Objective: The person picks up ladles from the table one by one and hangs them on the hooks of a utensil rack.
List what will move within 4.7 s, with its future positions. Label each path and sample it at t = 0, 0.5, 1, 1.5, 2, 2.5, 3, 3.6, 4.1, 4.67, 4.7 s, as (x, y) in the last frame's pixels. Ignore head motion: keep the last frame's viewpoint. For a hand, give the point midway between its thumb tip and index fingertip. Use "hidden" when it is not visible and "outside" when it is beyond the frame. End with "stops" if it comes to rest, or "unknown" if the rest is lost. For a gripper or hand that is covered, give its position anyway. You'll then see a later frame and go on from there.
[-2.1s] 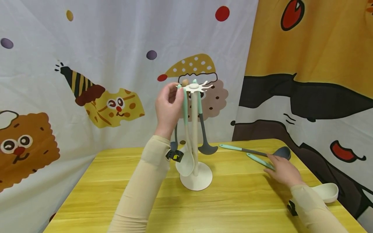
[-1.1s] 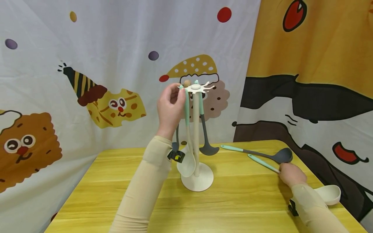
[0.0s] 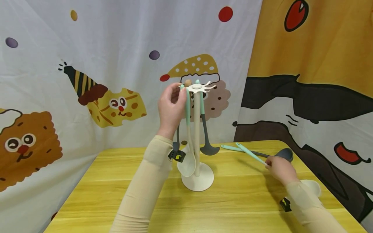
white ladle with mint handle: (269, 166) (262, 163) (258, 159) (253, 155) (248, 152) (245, 149) (242, 144) (238, 137) (236, 128) (230, 121) (229, 120)
right hand: (268, 168) (261, 162) (256, 157) (252, 153) (249, 150) (246, 148) (242, 143) (238, 135) (235, 127) (229, 120) (228, 120)

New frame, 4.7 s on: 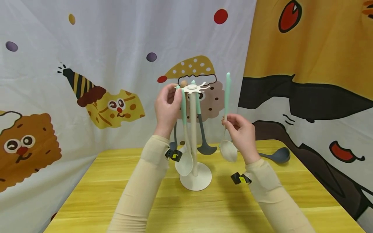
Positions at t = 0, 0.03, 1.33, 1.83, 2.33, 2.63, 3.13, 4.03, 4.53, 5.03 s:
white ladle with mint handle: (226, 120) (225, 120) (213, 127) (211, 127) (208, 129) stops
right hand: (225, 120) (224, 120) (213, 126) (210, 127) (210, 127) (213, 125) (215, 128) (219, 137) (223, 141) (228, 143)

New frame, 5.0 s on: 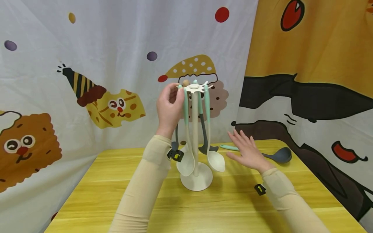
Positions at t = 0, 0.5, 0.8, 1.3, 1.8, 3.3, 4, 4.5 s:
dark gray ladle with mint handle: (263, 155) (263, 155) (263, 155) (263, 155) (263, 155) (256, 152) stops
right hand: (229, 143) (237, 146) (240, 147) (246, 147) (249, 149) (257, 156) stops

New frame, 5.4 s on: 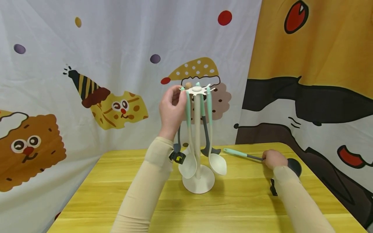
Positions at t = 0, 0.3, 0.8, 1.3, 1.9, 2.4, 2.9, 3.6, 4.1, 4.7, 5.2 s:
dark gray ladle with mint handle: (261, 159) (260, 156) (255, 153) (251, 149) (248, 143) (246, 138) (244, 133) (237, 127) (229, 126) (220, 127) (214, 131)
right hand: (266, 161) (264, 160) (258, 155) (254, 150) (251, 146) (250, 142) (247, 138) (238, 136) (229, 136) (220, 139) (214, 143)

